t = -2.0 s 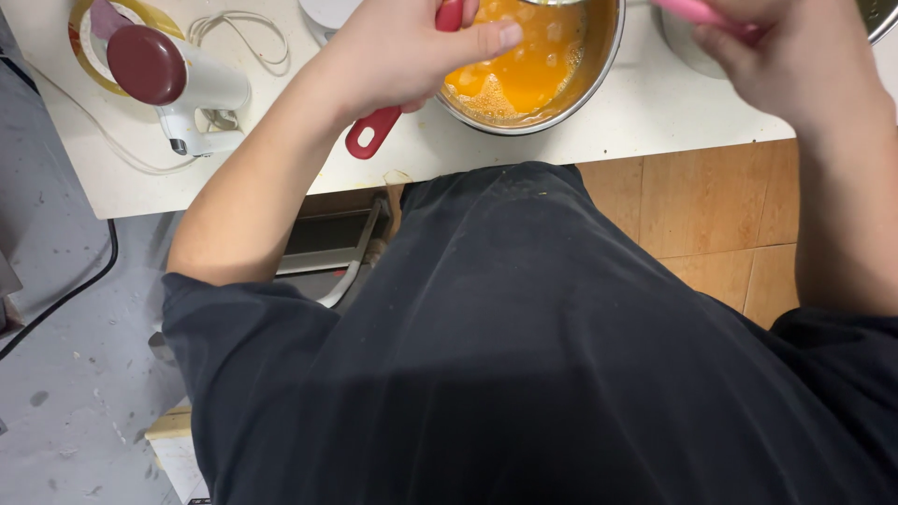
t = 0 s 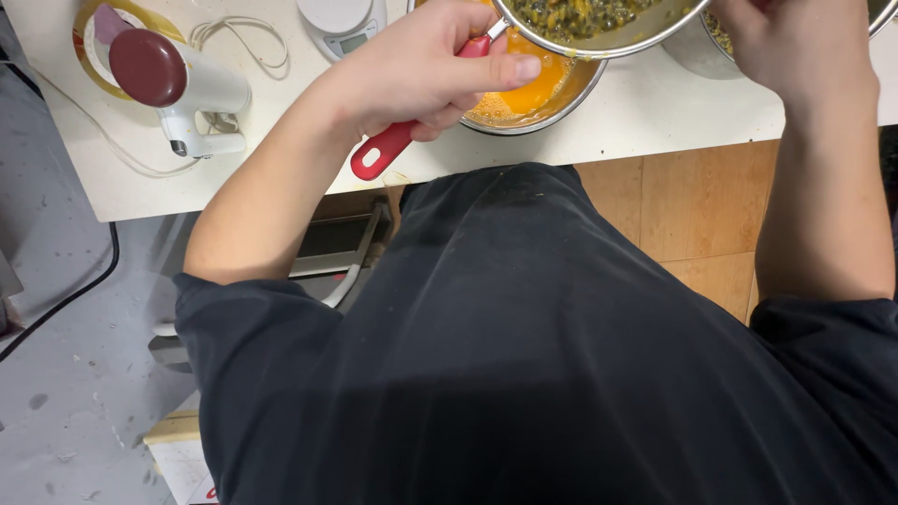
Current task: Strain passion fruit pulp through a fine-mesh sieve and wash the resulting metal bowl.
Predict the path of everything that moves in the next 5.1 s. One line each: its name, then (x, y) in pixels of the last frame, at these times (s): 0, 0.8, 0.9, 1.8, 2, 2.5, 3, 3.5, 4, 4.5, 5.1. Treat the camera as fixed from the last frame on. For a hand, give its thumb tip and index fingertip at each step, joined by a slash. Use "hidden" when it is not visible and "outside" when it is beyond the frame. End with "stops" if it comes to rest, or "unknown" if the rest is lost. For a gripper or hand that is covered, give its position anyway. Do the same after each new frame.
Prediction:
metal mesh sieve with red handle: (596, 14) (564, 11) (563, 14) (559, 20) (557, 17) (571, 16) (588, 15) (563, 11) (557, 14) (485, 27) (455, 64)
pink silicone spatula: hidden (687, 26) (706, 23) (619, 57) (595, 52) (592, 66) (642, 40) (639, 35) (590, 67) (608, 81) (613, 71)
left hand: (531, 65)/(488, 76) (519, 50)/(481, 59) (518, 55)/(488, 58) (529, 62)/(510, 36) (514, 63)/(504, 19) (523, 60)/(513, 61) (525, 40)/(498, 55) (518, 55)/(519, 25) (521, 78)/(477, 68) (478, 121)/(467, 133) (433, 139)/(431, 170)
right hand: (737, 3)/(743, 7) (694, 50)/(698, 39) (711, 48)/(713, 42) (651, 80)/(660, 72) (647, 87)/(655, 77) (628, 95)/(632, 79) (648, 55)/(649, 40) (661, 59)/(665, 38) (634, 104)/(635, 90) (642, 125)/(643, 122) (648, 131)/(648, 124)

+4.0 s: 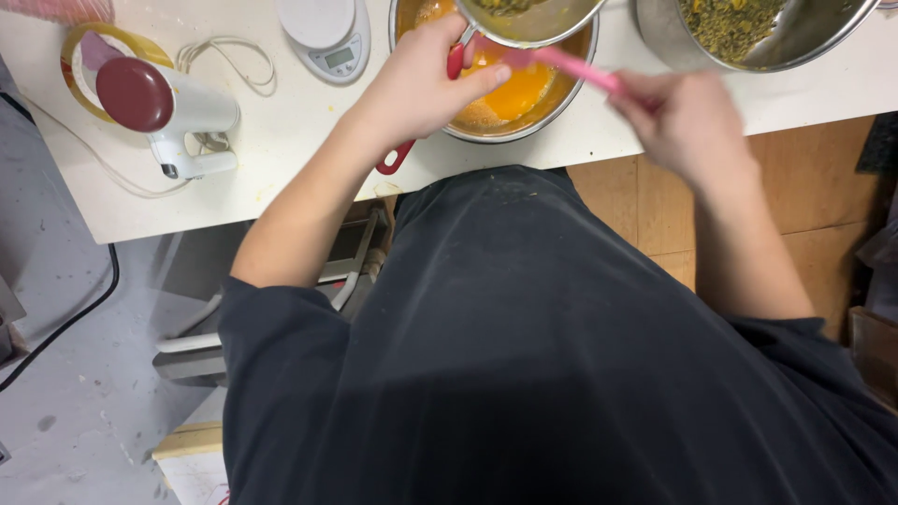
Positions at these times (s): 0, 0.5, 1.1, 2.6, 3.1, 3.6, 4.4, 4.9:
metal mesh sieve with red handle: (530, 14) (462, 28) (437, 66) outside outside outside outside outside
pink silicone spatula: (568, 63) (589, 74) (594, 64) outside outside outside outside outside
left hand: (499, 79)/(456, 71) (462, 122)/(453, 134) (420, 142)/(420, 173) outside outside outside outside outside
right hand: (614, 97)/(614, 83) (626, 117)/(626, 113) (632, 122)/(632, 115) outside outside outside outside outside

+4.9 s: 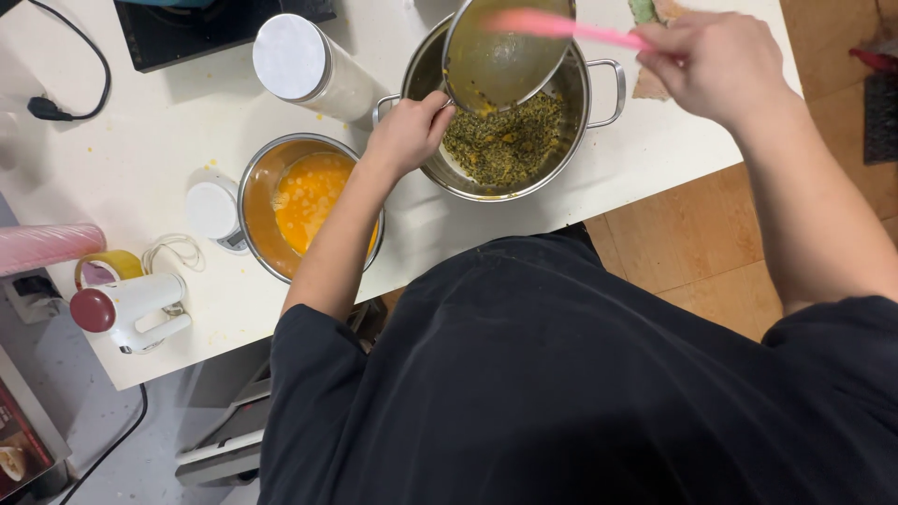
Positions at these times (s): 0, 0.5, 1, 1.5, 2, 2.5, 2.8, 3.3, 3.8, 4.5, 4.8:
metal mesh sieve with red handle: (505, 46) (488, 38) (495, 49) (488, 48) (492, 52) (500, 51) (487, 49) (491, 46) (490, 45) (463, 43) (469, 49)
pink silicone spatula: (582, 32) (555, 67) (616, 30) (551, 97) (568, 108) (552, 109) (561, 103) (563, 100) (535, 116) (562, 97) (526, 130)
left hand: (449, 110)/(438, 113) (448, 101)/(441, 105) (446, 106)/(438, 108) (438, 105)/(427, 104) (447, 110)/(439, 105) (450, 116)/(443, 112) (450, 111)/(442, 110) (455, 112)/(447, 112) (450, 111)/(443, 108) (458, 95)/(458, 93) (460, 97)/(459, 86)
right hand: (643, 61)/(639, 50) (625, 86)/(601, 65) (633, 62)/(629, 57) (623, 97)/(614, 97) (622, 125)/(614, 112) (608, 128)/(603, 118) (619, 123)/(614, 113) (609, 137)/(604, 125) (603, 141)/(598, 126) (599, 142)/(595, 135) (580, 167)/(573, 158)

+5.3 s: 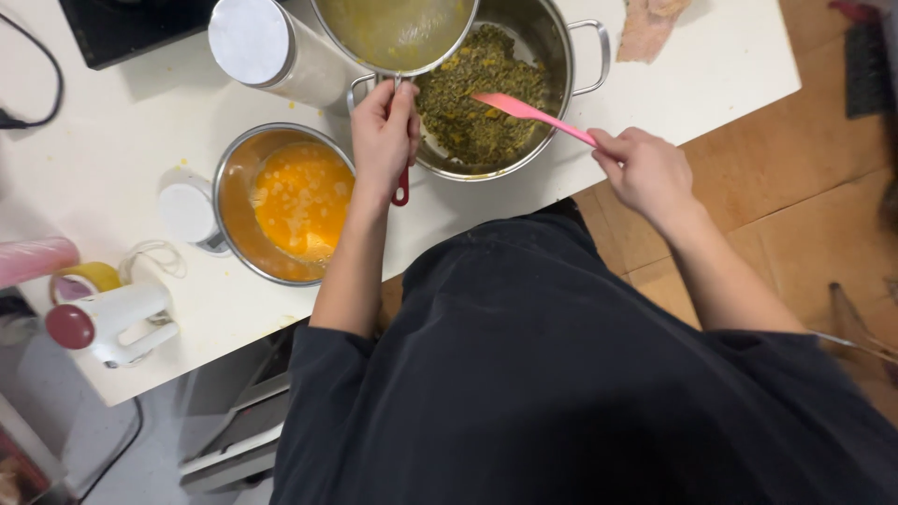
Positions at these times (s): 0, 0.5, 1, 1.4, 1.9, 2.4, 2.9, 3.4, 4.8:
metal mesh sieve with red handle: (397, 22) (413, 34) (476, 56) (454, 57) (474, 71) (479, 78) stops
pink silicone spatula: (544, 118) (572, 86) (536, 69) (575, 81) (597, 86) (554, 77) (524, 60) (480, 46) (480, 46)
left hand: (411, 89)/(423, 101) (422, 105)/(430, 114) (448, 122)/(444, 106) (428, 122)/(424, 103) (459, 137)/(449, 137) (443, 145)/(439, 144) (384, 156)/(397, 151) (365, 168)/(371, 170) unknown
right hand: (601, 152)/(595, 136) (611, 131)/(607, 132) (594, 115)/(593, 95) (620, 140)/(614, 119) (633, 144)/(639, 115) (616, 116)/(603, 69) (577, 90)/(569, 64) outside outside

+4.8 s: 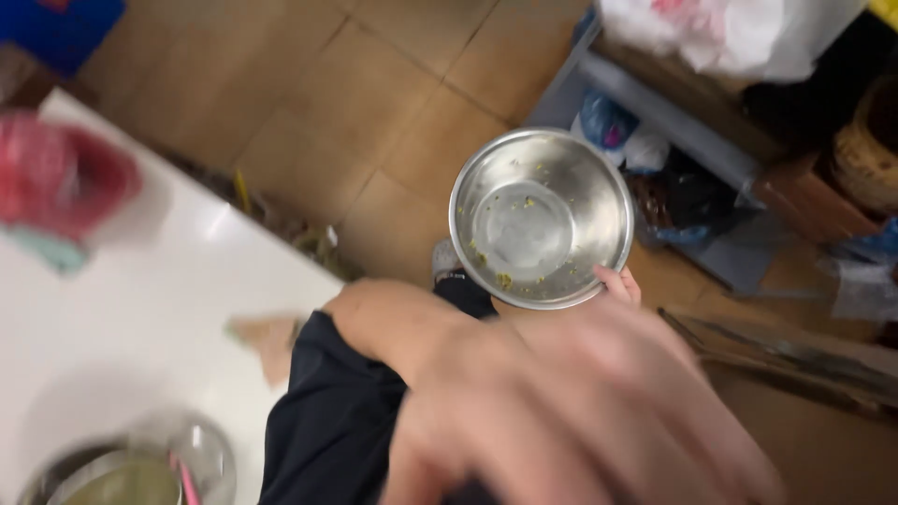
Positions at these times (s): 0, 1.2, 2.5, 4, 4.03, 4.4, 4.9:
empty stainless steel bowl: (540, 219) (135, 40) (180, 84) (164, 130) (172, 132) (160, 96) (186, 99)
left hand: (400, 462)/(562, 373) outside/(67, 73) (204, 182)/(206, 140) (230, 217)/(228, 176) (232, 220)/(232, 180) (197, 191)/(210, 145) (176, 199)/(211, 170)
right hand: (602, 267)/(603, 250) (290, 76)/(282, 85) outside (215, 183)/(226, 185) (230, 185)/(243, 184) (137, 124)/(144, 128) (260, 140)/(259, 121)

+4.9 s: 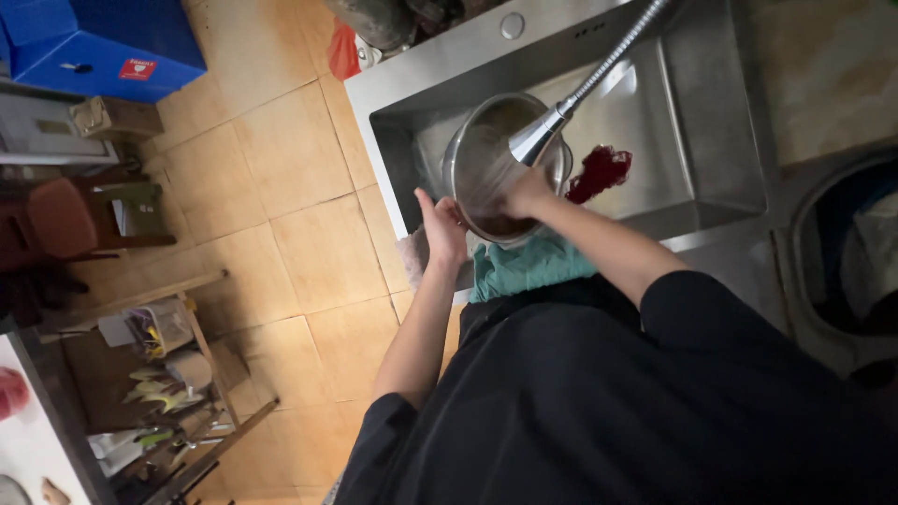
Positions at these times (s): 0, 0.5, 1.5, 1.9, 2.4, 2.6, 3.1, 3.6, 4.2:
empty stainless steel bowl: (507, 168) (510, 181) (592, 151) (610, 142) (573, 155) (558, 147) (534, 135) (542, 134) (546, 150)
left hand: (418, 194)/(457, 207) (425, 177)/(460, 199) (561, 125)/(552, 117) (587, 122)/(563, 104) (509, 122)/(513, 122) (520, 169)/(494, 153) (502, 183)/(479, 149) (507, 178)/(493, 138) (517, 189)/(491, 162)
right hand: (489, 214)/(501, 202) (498, 258)/(486, 223) (577, 162)/(570, 145) (607, 170)/(587, 136) (575, 202)/(556, 176) (545, 205)/(530, 185) (528, 185)/(537, 171) (569, 162)/(575, 138) (512, 117)/(513, 119)

